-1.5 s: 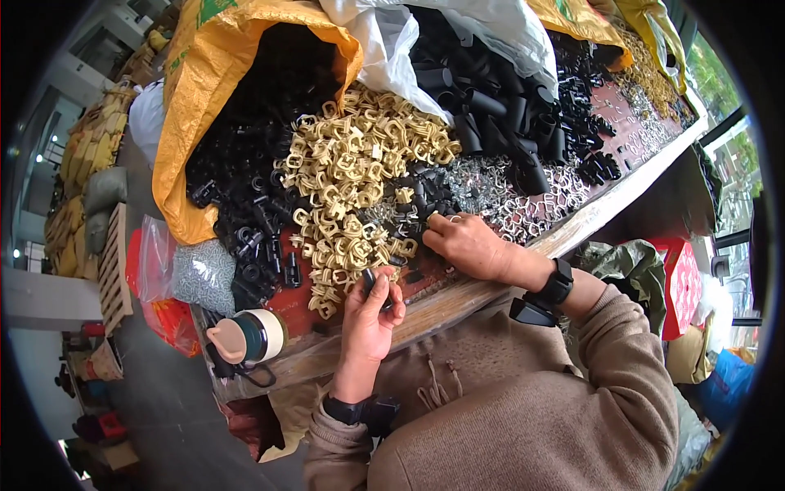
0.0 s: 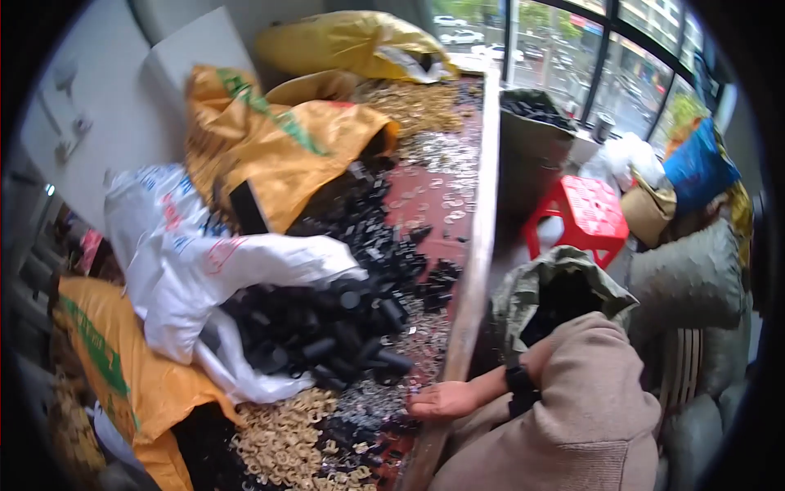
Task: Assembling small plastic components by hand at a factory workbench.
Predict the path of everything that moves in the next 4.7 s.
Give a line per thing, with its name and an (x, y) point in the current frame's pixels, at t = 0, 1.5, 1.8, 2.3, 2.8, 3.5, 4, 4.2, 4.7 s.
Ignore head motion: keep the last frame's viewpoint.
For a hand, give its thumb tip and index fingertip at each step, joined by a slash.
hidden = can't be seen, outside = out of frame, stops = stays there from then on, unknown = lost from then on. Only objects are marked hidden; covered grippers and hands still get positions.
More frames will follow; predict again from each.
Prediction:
black plastic lock body: hidden hidden outside (392, 476) (410, 490) (395, 477) (405, 477) (396, 477) (392, 473)
left hand: outside outside/(379, 489) outside/(371, 481) (391, 488)/(382, 470) outside/(404, 481) (403, 483)/(403, 469) (412, 484)/(409, 469) (400, 483)/(398, 469) (394, 485)/(393, 474)
right hand: (424, 418)/(418, 414) outside/(403, 490) outside/(395, 490) (415, 473)/(403, 474) (429, 485)/outside (409, 478)/(403, 480) (418, 479)/(413, 479) (410, 475)/(403, 478) (402, 378)/(396, 374)

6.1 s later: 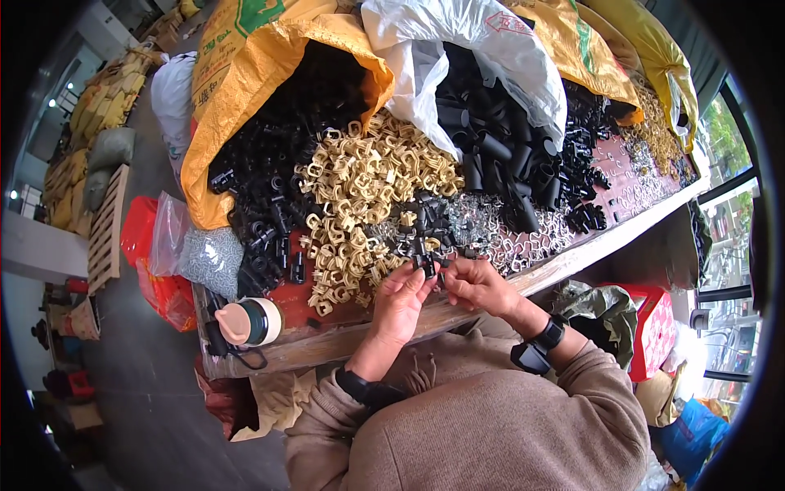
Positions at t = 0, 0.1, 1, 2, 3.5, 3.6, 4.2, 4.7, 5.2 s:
black plastic lock body: (424, 264) (423, 262) (423, 275) (440, 288) (421, 283) (423, 281) (412, 279) (420, 279) (429, 291)
left hand: (417, 277)/(421, 266) (416, 276)/(418, 265) (416, 292)/(421, 277) (429, 303)/(438, 288) (414, 300)/(419, 288) (413, 297)/(419, 286) (409, 294)/(413, 286) (419, 297)/(422, 284) (425, 302)/(434, 297)
right hand: (449, 279)/(451, 287) (451, 275)/(451, 282) (454, 273)/(453, 277) (455, 306)/(458, 301) (428, 285)/(433, 287) (435, 282)/(439, 279) (442, 282)/(447, 275) (429, 290)/(427, 281) (438, 312)/(435, 288)

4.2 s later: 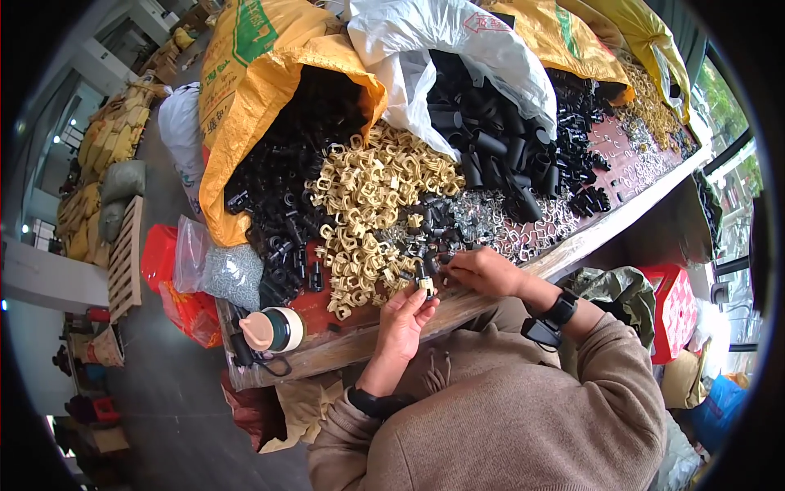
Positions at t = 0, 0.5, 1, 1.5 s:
black plastic lock body: (423, 277) (430, 275) (440, 286) (434, 284)
left hand: (421, 291)/(424, 284) (430, 293)/(432, 281) (436, 297)/(445, 292) (421, 290)/(433, 289)
right hand: (452, 277)/(457, 271) (438, 285)/(436, 277) (449, 306)/(444, 282) (535, 208)/(538, 191)

